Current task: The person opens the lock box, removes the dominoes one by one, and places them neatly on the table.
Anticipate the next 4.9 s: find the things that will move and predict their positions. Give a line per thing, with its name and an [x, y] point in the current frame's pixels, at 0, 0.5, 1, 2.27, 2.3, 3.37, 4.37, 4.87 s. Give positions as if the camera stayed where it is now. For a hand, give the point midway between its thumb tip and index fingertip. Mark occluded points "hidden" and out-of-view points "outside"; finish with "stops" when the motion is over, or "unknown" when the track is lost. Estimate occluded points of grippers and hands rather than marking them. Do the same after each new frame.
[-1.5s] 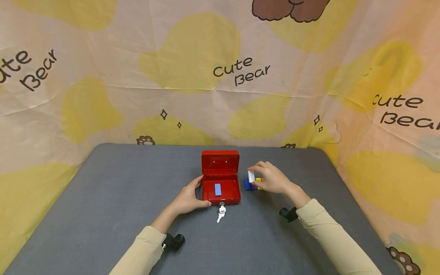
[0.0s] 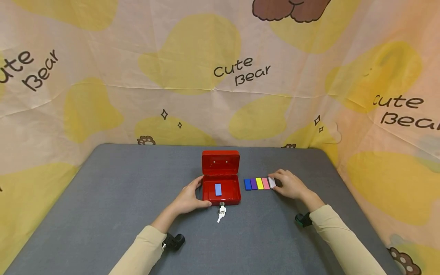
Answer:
right hand: [269, 182] [268, 184] [267, 183] [243, 177] [242, 177] [219, 182] [213, 189] [214, 189]

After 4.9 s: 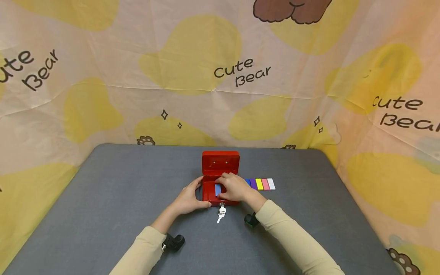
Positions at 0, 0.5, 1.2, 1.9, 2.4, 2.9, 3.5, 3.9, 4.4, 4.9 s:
light blue domino: [218, 189] [218, 190] [218, 190] [220, 189] [226, 185] [237, 181] [250, 180] [261, 178] [271, 179] [277, 181]
right hand: [214, 190] [214, 191] [214, 191] [216, 190] [222, 186] [233, 182] [248, 181] [258, 179] [268, 180] [274, 181]

